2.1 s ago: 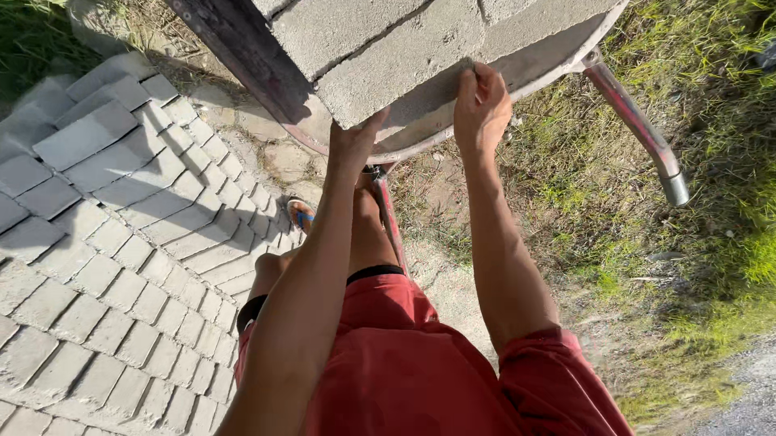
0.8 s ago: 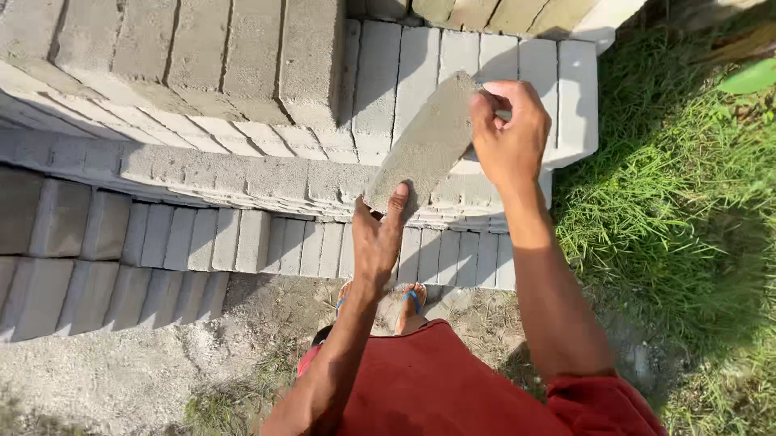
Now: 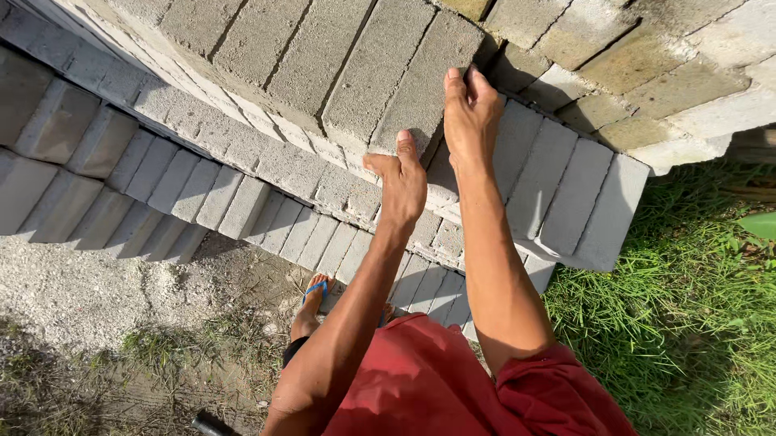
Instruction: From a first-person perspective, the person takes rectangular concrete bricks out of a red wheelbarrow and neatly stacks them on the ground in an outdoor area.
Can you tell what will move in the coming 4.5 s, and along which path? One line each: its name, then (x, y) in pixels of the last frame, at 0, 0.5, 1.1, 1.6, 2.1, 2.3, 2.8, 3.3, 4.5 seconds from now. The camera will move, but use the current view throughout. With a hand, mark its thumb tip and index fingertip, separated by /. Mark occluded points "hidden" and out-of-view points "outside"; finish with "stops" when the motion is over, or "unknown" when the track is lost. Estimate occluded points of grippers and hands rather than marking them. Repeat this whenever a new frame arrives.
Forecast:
gray concrete brick: outside outside outside outside outside outside outside (491, 246) hidden
left hand: (403, 132)/(369, 156) (485, 351)/(476, 353) outside outside outside outside outside (469, 314)/(443, 318) outside/(497, 419)
right hand: (449, 67)/(463, 63) (506, 353)/(520, 343) outside outside outside outside outside (563, 221)/(549, 187) outside

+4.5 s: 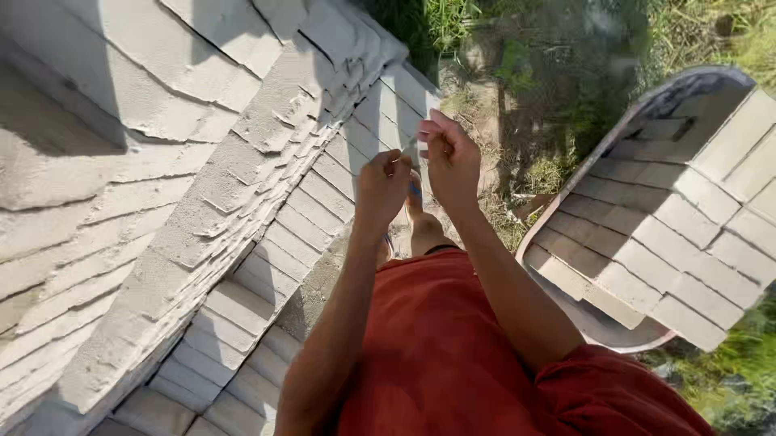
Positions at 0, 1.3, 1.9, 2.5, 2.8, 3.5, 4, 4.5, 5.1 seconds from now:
gray concrete brick: hidden (621, 284) (636, 228) outside outside outside stops
gray concrete brick: (614, 290) (614, 290) (614, 290) (614, 290) (614, 290) (614, 290) (614, 290) (614, 290) (629, 305)
left hand: (409, 157)/(403, 155) (572, 269)/(557, 261) (500, 157)/(493, 159) (99, 231)/(107, 205) (40, 199)/(83, 188) (194, 162)/(212, 167) (563, 250)/(557, 237) (554, 286)/(563, 280) (607, 292)/(570, 289)
right hand: (435, 135)/(432, 113) (616, 302)/(615, 297) (569, 250)/(643, 210) (109, 177)/(149, 87) (137, 168)/(149, 107) (224, 118)/(213, 84) (588, 263)/(601, 252) (627, 322)/(647, 318) (618, 333)/(641, 319)

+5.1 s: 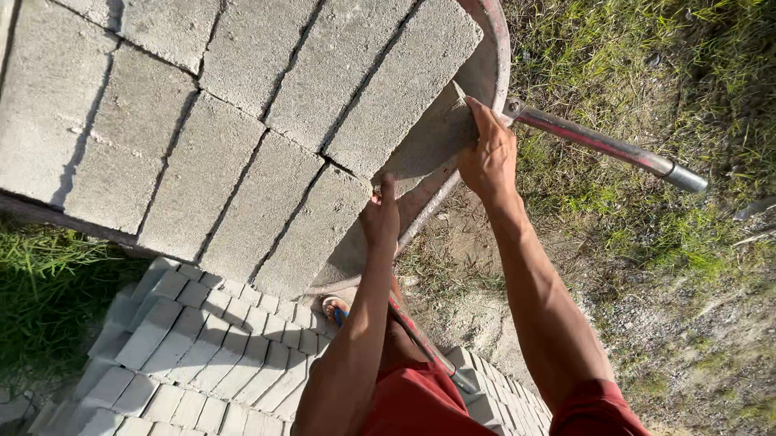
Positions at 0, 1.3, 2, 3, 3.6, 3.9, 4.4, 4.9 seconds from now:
gray concrete brick: (427, 138) outside outside stops
gray concrete brick: (313, 233) hidden hidden (284, 251) (291, 254) (210, 393) outside outside
left hand: (395, 177)/(394, 201) outside outside (303, 307)/(253, 289) (272, 286)/(258, 282) (243, 431)/(155, 387) outside outside
right hand: (480, 153)/(469, 97) outside outside (333, 265)/(286, 238) (358, 251)/(301, 234) (271, 365)/(199, 361) outside outside

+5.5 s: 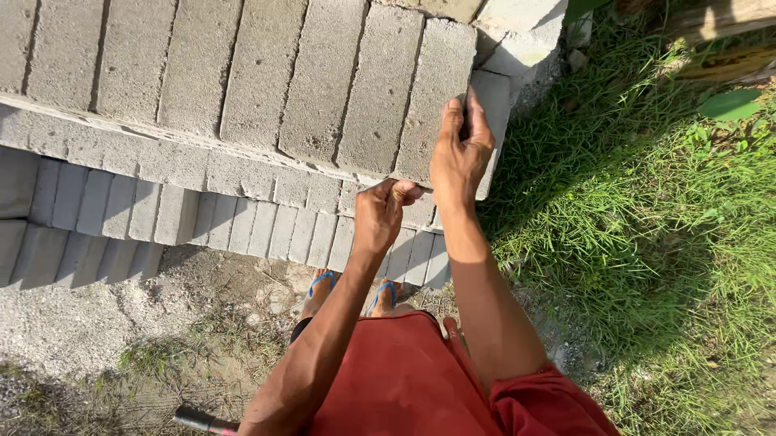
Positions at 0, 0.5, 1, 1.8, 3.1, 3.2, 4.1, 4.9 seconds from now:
gray concrete brick: (436, 102) (453, 202) (453, 202) (453, 202) (453, 202) (453, 202) (453, 202) hidden
gray concrete brick: outside outside outside outside (492, 339) (504, 280) (579, 148) hidden
left hand: (415, 176)/(421, 194) (475, 316)/(472, 307) outside outside (431, 301)/(442, 304) (401, 278)/(413, 279) (546, 235)/(535, 247) outside
right hand: (453, 100)/(461, 89) (509, 330)/(515, 321) outside outside (490, 338)/(511, 332) (498, 285)/(564, 279) (649, 197)/(626, 169) outside

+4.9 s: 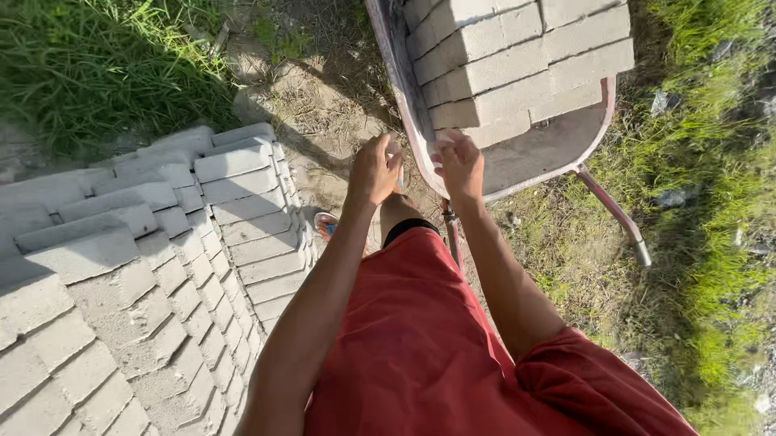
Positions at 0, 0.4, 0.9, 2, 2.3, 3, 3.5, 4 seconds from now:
gray concrete brick: (503, 99) (513, 99) (512, 107) (301, 414) outside outside outside outside
left hand: (397, 154)/(395, 139) (489, 107)/(490, 84) (496, 109)/(493, 100) outside/(305, 435) outside outside outside outside
right hand: (445, 144)/(444, 132) (527, 119)/(532, 119) (516, 82)/(526, 109) outside/(288, 421) outside outside outside outside

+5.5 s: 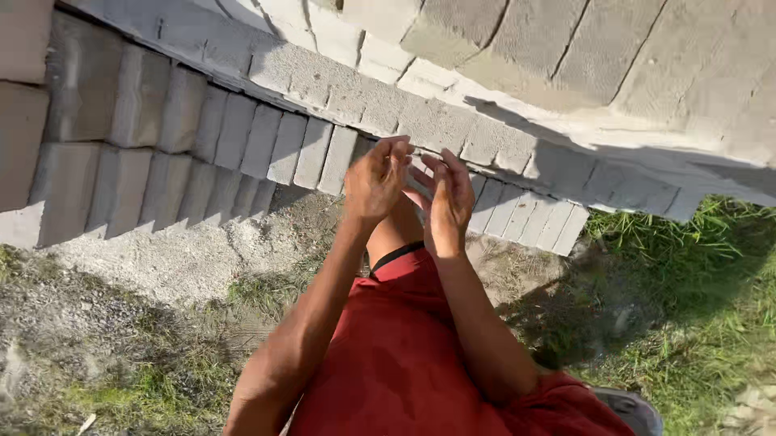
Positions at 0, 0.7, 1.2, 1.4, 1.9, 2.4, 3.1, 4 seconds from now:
gray concrete brick: hidden outside outside outside outside outside (443, 243) hidden
left hand: (406, 142)/(413, 150) (559, 424)/(555, 417) outside outside outside outside/(669, 427) (375, 249)/(392, 235) outside
right hand: (442, 167)/(441, 152) outside outside outside outside outside (449, 267)/(461, 238) unknown

